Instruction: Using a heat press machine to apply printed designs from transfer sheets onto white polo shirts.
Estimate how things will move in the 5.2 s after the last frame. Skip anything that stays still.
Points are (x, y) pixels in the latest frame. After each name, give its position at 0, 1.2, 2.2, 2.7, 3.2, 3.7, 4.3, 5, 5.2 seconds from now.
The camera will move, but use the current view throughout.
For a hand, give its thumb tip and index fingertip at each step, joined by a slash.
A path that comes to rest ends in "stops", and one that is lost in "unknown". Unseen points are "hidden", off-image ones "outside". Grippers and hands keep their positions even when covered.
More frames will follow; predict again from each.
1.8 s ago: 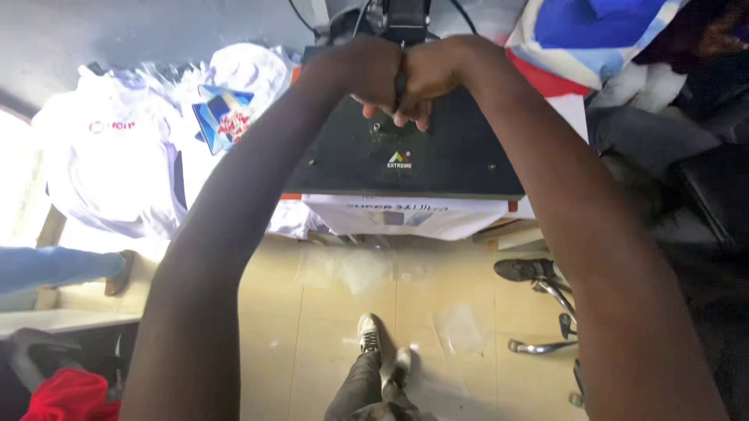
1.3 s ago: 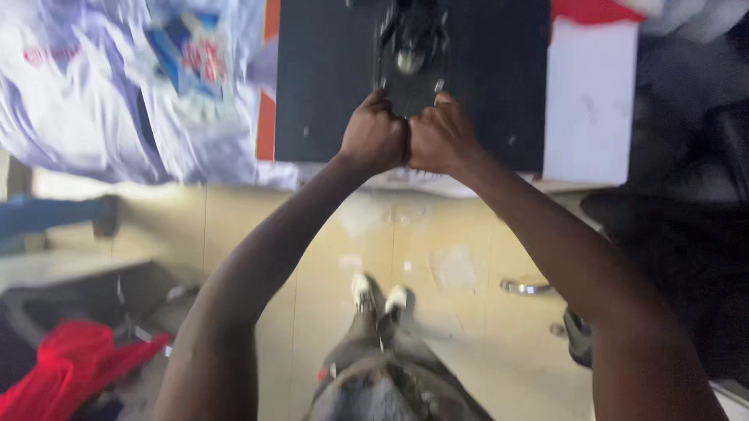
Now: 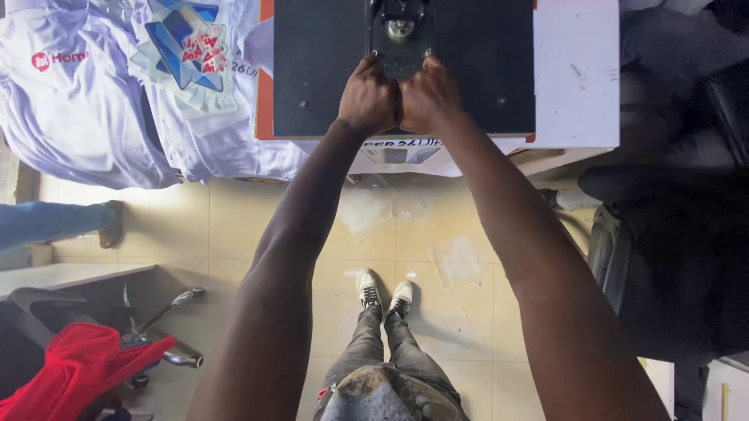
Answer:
black heat press upper platen with lever handle: (401, 47) (399, 37) (402, 16) (404, 20) stops
left hand: (394, 99)/(389, 101) (406, 116)/(407, 52) outside/(392, 31) outside/(405, 15) outside/(390, 17) outside/(388, 17) outside/(398, 15) outside/(386, 22) outside/(401, 3)
right hand: (402, 105)/(406, 105) (391, 107)/(397, 96) outside/(418, 23) outside/(420, 8) outside/(414, 20) outside/(415, 25) outside/(423, 26) outside/(426, 9) outside/(419, 5)

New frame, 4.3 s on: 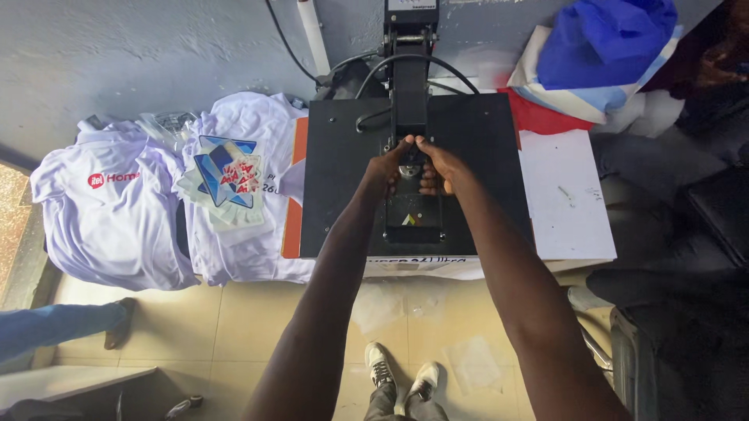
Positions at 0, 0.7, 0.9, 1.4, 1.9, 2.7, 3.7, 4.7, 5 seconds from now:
black heat press upper platen with lever handle: (410, 171) (410, 168) (410, 166) (417, 169) (415, 140) (412, 74) (424, 105) hidden hidden
white polo shirt with itel Ai Phone print: (419, 268) (419, 268) (419, 268) (419, 268) (419, 268) (419, 268) (419, 268) (416, 225) (421, 233)
left hand: (413, 135)/(404, 168) (410, 142)/(393, 165) (403, 149)/(405, 150) (402, 133)/(400, 137) (409, 0)/outside outside (428, 10)/(420, 7) (337, 242)/(298, 241) (352, 268)/(345, 268)
right hand: (415, 137)/(424, 167) (418, 136)/(426, 152) (412, 137)/(420, 155) (398, 194)/(419, 192) (445, 1)/outside outside (448, 45)/(461, 53) (490, 250)/(512, 245) (464, 282)/(470, 277)

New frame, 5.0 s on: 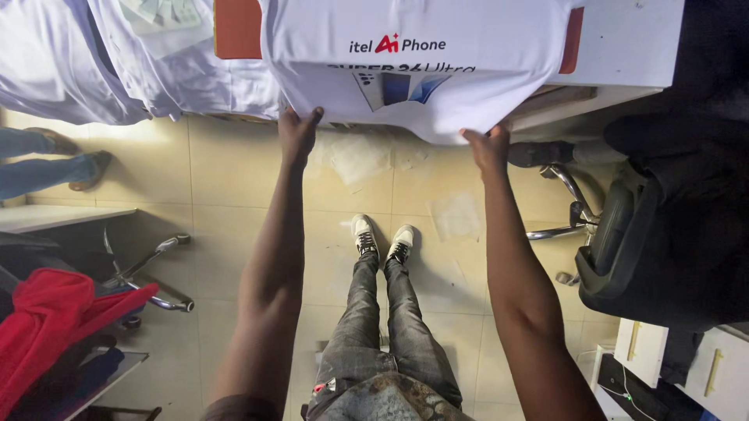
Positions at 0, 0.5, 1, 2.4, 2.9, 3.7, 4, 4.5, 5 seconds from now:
white polo shirt with itel Ai Phone print: (415, 61) (404, 97) (393, 44) (390, 38) (389, 35) (398, 38) (398, 24) (402, 32) (400, 42)
left hand: (321, 106)/(313, 107) (306, 116)/(291, 106) (313, 73)/(324, 50) (357, 67)/(353, 79) (363, 65)/(351, 83) (366, 64)/(357, 79) (360, 67)/(352, 65) (356, 71)/(354, 80) (350, 71)/(348, 79)
right hand: (462, 133)/(472, 127) (477, 131)/(488, 110) (390, 70)/(386, 67) (391, 75)/(388, 67) (409, 65)/(402, 57) (383, 67)/(386, 63) (396, 54)/(390, 59) (382, 73)/(386, 77) (384, 77)/(383, 72)

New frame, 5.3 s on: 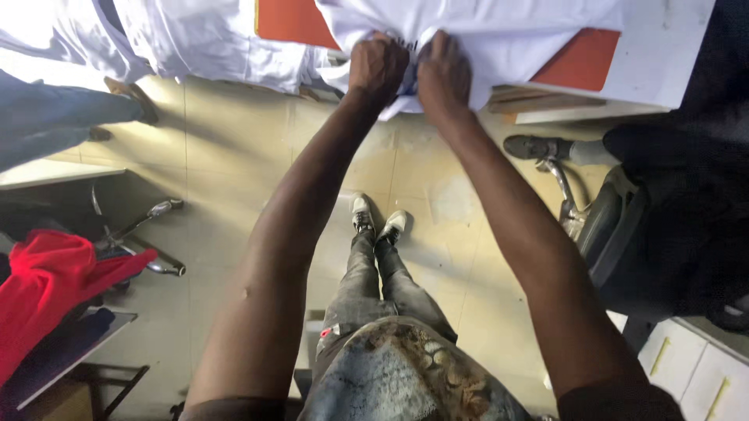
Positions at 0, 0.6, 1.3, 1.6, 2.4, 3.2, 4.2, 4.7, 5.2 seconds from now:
white polo shirt with itel Ai Phone print: (451, 35) (439, 39) (441, 36) (445, 35) (454, 47) (445, 50) (454, 45) (454, 39) (454, 37)
left hand: (392, 53)/(387, 62) (384, 49)/(383, 55) (384, 57)/(386, 64) (387, 46)/(386, 64) (387, 47)/(384, 58) (386, 46)/(378, 65) (364, 46)/outside (373, 42)/outside (356, 55)/outside
right hand: (427, 68)/(428, 66) (427, 60)/(420, 49) (442, 71)/(434, 64) (460, 78)/(453, 63) (434, 35)/(426, 32) (480, 44)/(479, 46) (522, 66)/(552, 38) (522, 55)/(553, 31) (499, 71)/(546, 27)

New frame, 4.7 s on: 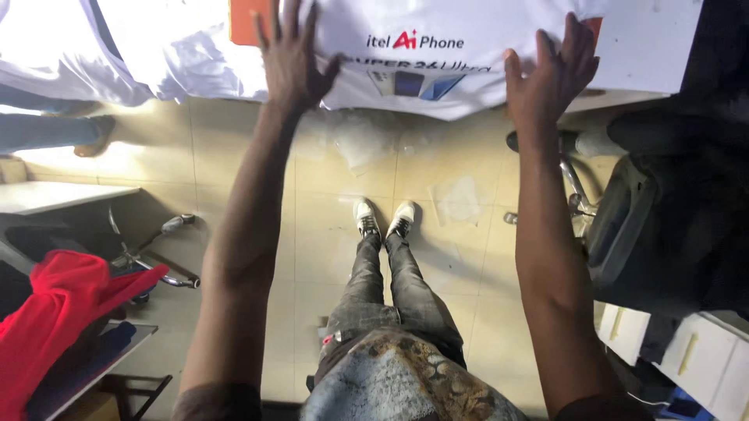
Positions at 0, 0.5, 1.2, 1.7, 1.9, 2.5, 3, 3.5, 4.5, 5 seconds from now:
white polo shirt with itel Ai Phone print: (427, 47) (427, 45) (428, 75) stops
left hand: (349, 56)/(319, 3) (337, 70)/(320, 1) unknown
right hand: (502, 55)/(531, 28) (481, 73)/(524, 26) unknown

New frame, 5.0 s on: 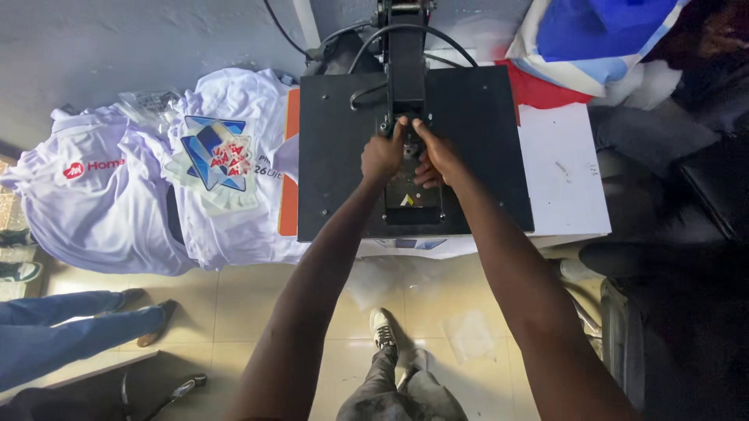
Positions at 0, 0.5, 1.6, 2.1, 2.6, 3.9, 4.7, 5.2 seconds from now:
black heat press upper platen with lever handle: (411, 150) (411, 157) (431, 151) (425, 73) (422, 45) hidden hidden hidden
white polo shirt with itel Ai Phone print: (415, 247) (415, 247) (415, 247) (415, 247) (415, 247) (409, 192) (447, 214) (462, 229)
left hand: (411, 118)/(399, 153) (412, 115)/(399, 147) (411, 89)/(413, 68) outside outside (334, 229)/(311, 213) (391, 228)/(378, 228) (425, 290)/(431, 283)
right hand: (413, 119)/(417, 158) (410, 118)/(421, 147) (435, 86)/(445, 87) outside outside (376, 248)/(374, 237) (424, 272)/(419, 274) (407, 282)/(426, 273)

